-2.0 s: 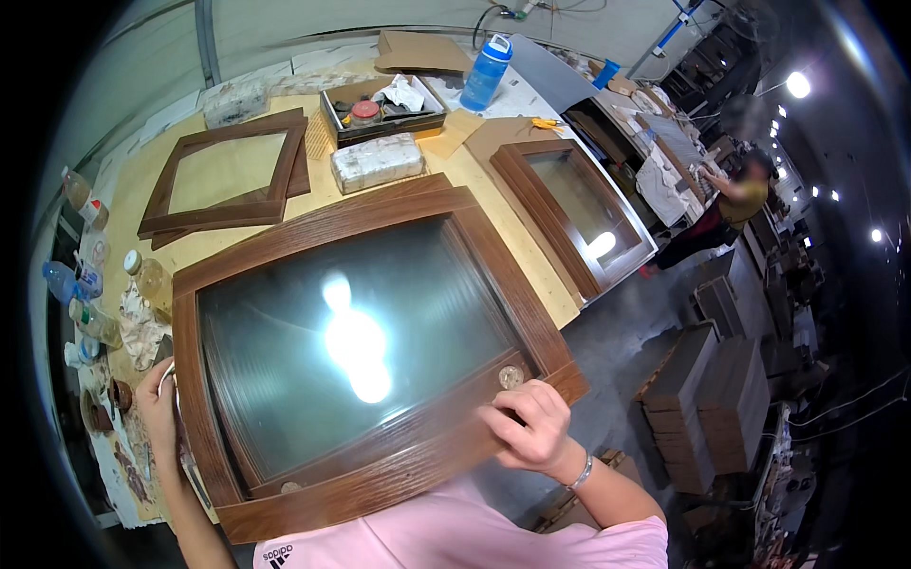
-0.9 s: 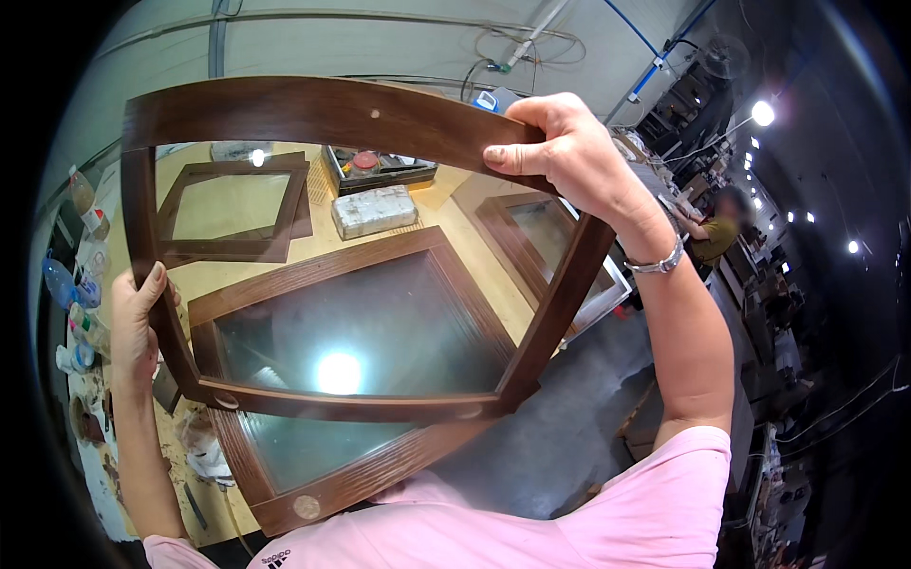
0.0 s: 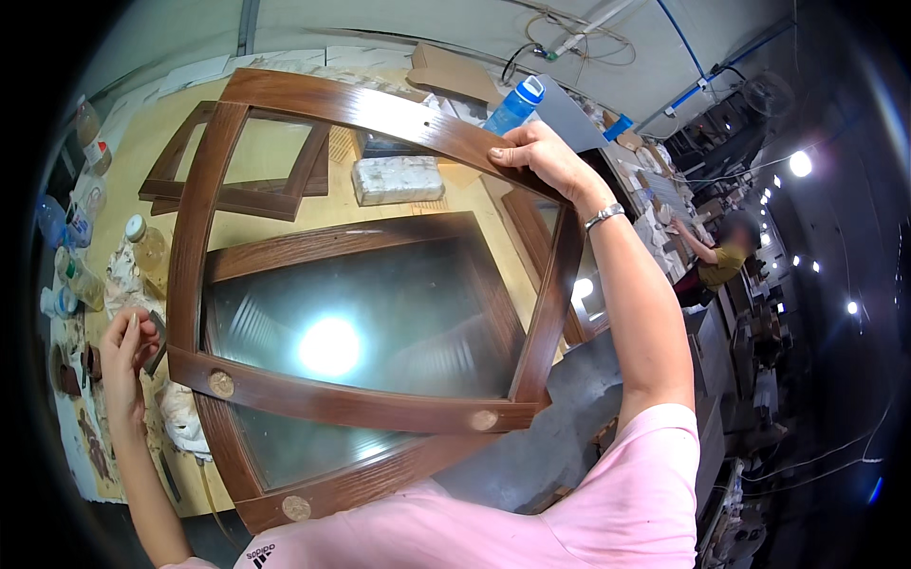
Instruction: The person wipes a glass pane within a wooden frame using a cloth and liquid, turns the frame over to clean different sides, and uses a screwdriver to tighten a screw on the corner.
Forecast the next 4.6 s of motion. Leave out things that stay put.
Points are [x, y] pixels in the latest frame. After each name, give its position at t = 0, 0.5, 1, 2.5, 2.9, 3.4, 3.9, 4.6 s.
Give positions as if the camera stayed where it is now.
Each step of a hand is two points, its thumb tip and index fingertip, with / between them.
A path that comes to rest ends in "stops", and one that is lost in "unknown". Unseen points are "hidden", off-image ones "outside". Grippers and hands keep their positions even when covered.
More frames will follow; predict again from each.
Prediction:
brown wooden cabinet door with glass pane: [367, 263] [351, 288] [353, 306] [292, 215] [350, 285] [415, 455] [379, 388] [378, 367]
small flat metal scraper blade: [169, 478] [169, 478] [169, 478] [171, 465] [190, 480] [214, 471] [341, 412] [486, 367]
left hand: [136, 316]/[144, 316] [136, 379]/[142, 379] [148, 390]/[154, 391] [175, 482]/[169, 480] [178, 471]/[171, 466] [88, 392]/[90, 396] [271, 377]/[302, 358] [461, 361]/[466, 363]
right hand: [487, 153]/[497, 165] [454, 181]/[473, 198] [447, 204]/[462, 223] [552, 109]/[613, 79] [605, 215]/[675, 175] [612, 464]/[651, 461] [466, 472]/[463, 458] [437, 473]/[429, 463]

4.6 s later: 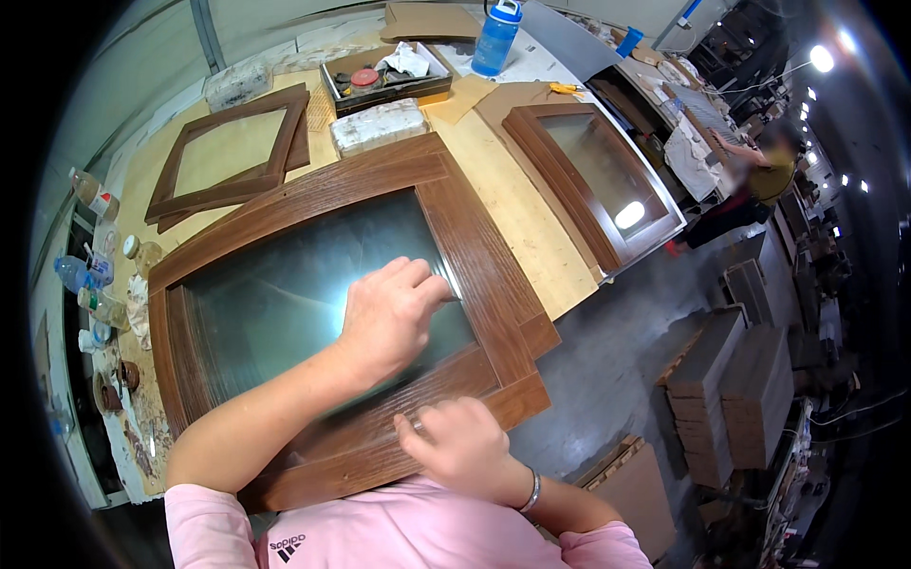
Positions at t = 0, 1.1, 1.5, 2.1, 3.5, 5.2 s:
brown wooden cabinet door with glass pane: [335, 316] [333, 313] [334, 314] [329, 311] [127, 225] [336, 195]
small flat metal scraper blade: [447, 299] hidden hidden [398, 314] [92, 403] hidden
left hand: [433, 298]/[437, 300] [438, 309]/[440, 304] [436, 307]/[440, 303] [385, 322]/[394, 313] [90, 394]/[80, 378] [453, 323]/[440, 318]
right hand: [415, 434]/[401, 422] [411, 434]/[406, 428] [410, 434]/[406, 428] [417, 438]/[407, 428] [172, 147]/[260, 66] [440, 91]/[456, 114]

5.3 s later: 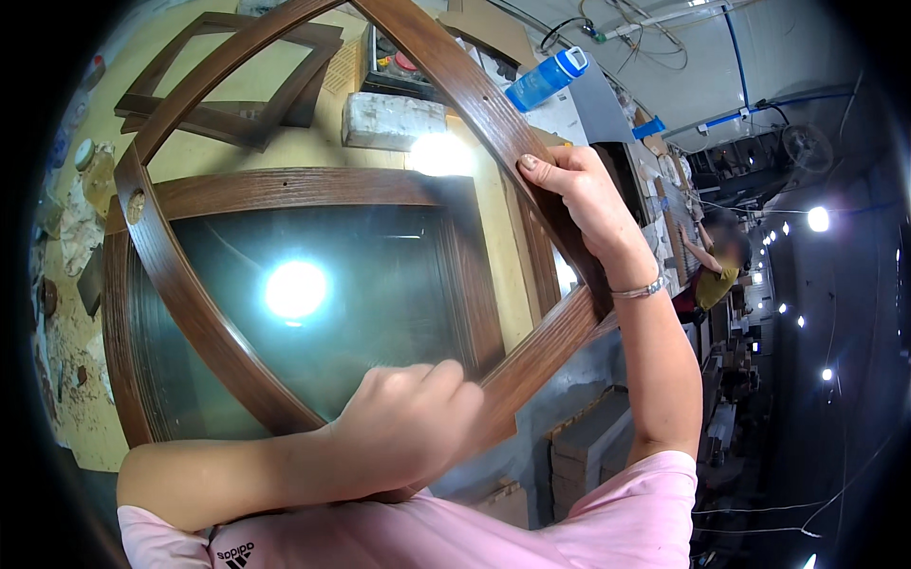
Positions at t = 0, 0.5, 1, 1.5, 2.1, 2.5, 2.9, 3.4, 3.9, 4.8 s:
brown wooden cabinet door with glass pane: [349, 213] [349, 221] [353, 219] [351, 221] [347, 227] [343, 219] [325, 194] [212, 70] [213, 370] [338, 325]
small flat metal scraper blade: hidden hidden hidden hidden [384, 390] [89, 364] hidden hidden hidden hidden
left hand: [453, 413]/[448, 413] [457, 396]/[454, 396] [487, 369]/[491, 357] [498, 369]/[501, 358] [351, 386]/[346, 382] [75, 323]/[77, 317] [94, 371]/[97, 373] [70, 345]/[71, 338] [48, 304]/[77, 299] [118, 362]/[107, 325]
right hand: [520, 159]/[518, 188] [529, 157]/[537, 188] [534, 155]/[544, 185] [534, 158]/[544, 186] [524, 155]/[530, 183] [534, 140]/[543, 167] [544, 145]/[589, 159] outside [556, 483]/[566, 503] [368, 470]/[382, 440]

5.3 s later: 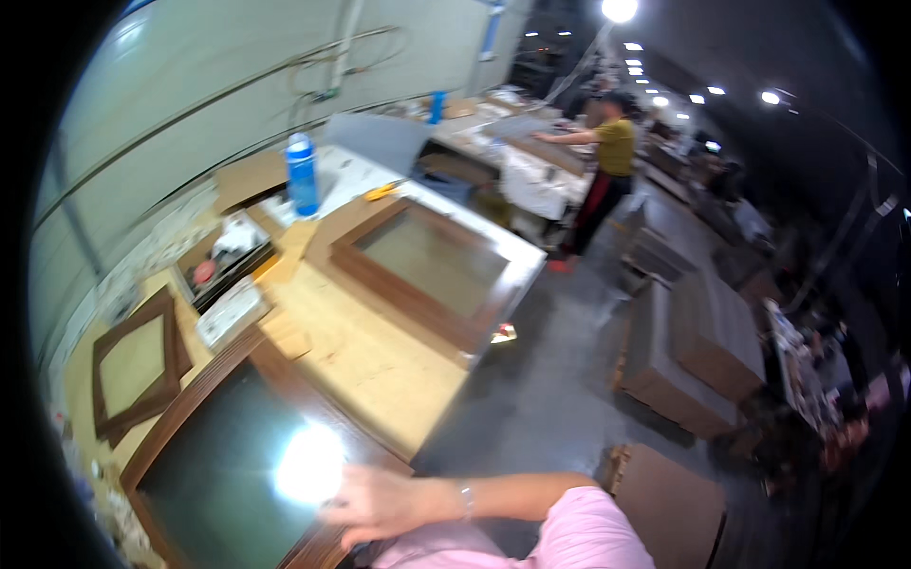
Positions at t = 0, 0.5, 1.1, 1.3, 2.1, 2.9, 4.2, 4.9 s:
right hand: [355, 545]/[338, 513] [329, 351]/[332, 351] [265, 345]/[263, 338] [265, 345]/[261, 339] [267, 339]/[266, 341] stops

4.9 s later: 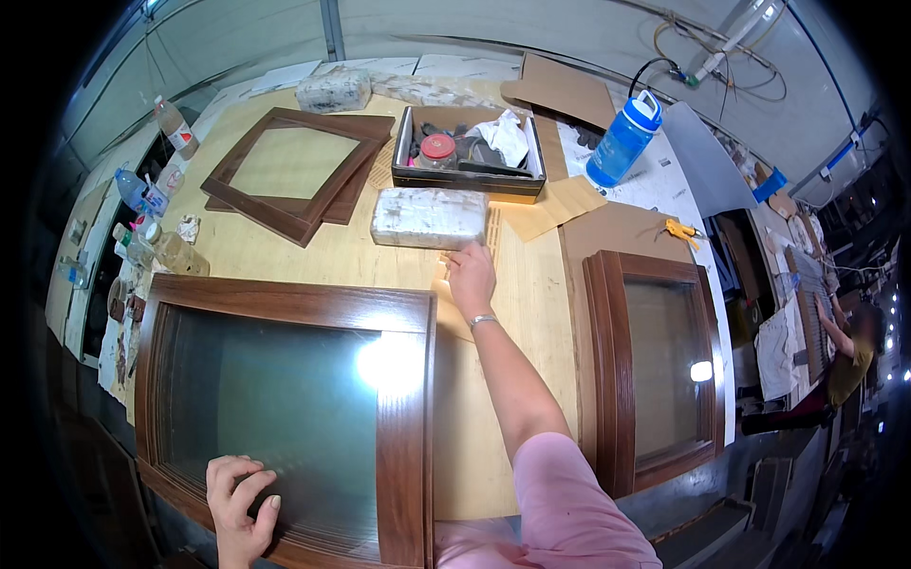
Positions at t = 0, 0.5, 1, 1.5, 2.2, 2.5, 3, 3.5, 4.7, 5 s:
brown wooden cabinet door with glass pane: [270, 420] [269, 421] [270, 420] [269, 421] [242, 419] [204, 431] [192, 415] [187, 412] [206, 417] [204, 417]
left hand: [282, 502]/[269, 483] [283, 502]/[269, 483] [284, 501]/[270, 482] [279, 502]/[268, 482] [287, 514]/[278, 491] [191, 484]/[182, 468] [185, 481]/[176, 459] [187, 492]/[177, 465] [190, 423]/[179, 368] [189, 425]/[178, 370]
right hand: [453, 262]/[450, 260] [455, 261]/[451, 262] [458, 262]/[455, 261] [459, 268]/[459, 270] [375, 312]/[374, 303] [184, 343]/[184, 338] [181, 335]/[179, 335] [186, 322]/[185, 322] [205, 313]/[206, 312] [207, 294]/[209, 298]

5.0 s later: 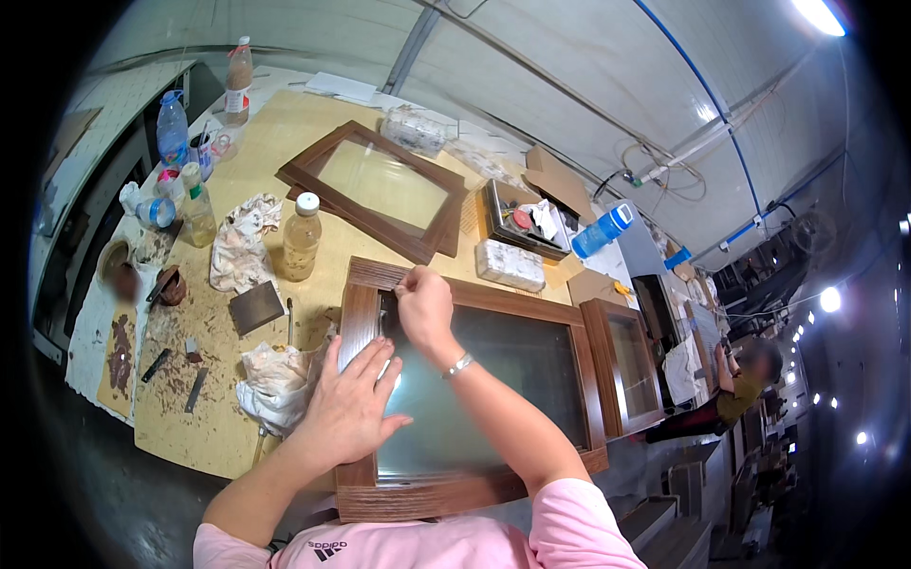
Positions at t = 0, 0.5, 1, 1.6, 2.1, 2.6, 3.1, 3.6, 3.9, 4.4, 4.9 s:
brown wooden cabinet door with glass pane: [480, 391] [479, 393] [480, 391] [477, 390] [479, 393] [480, 393] [467, 394] [478, 395] [491, 395] [508, 388] [512, 389]
left hand: [406, 419]/[394, 362] [405, 421]/[397, 363] [405, 423]/[394, 366] [404, 424]/[395, 365] [401, 422]/[396, 364] [398, 419]/[394, 363] [361, 394]/[366, 361] [316, 424]/[310, 390] [341, 451]/[343, 410] [394, 456]/[388, 417] [545, 331]/[544, 321]
right hand: [400, 291]/[401, 295] [394, 310]/[394, 302] [392, 318]/[390, 312] [387, 307]/[392, 296] [386, 305]/[392, 294] [432, 285]/[440, 284] [530, 313]/[526, 307] [578, 374]/[581, 380] [576, 373]/[587, 384] [572, 371]/[564, 361] [561, 374]/[559, 369]

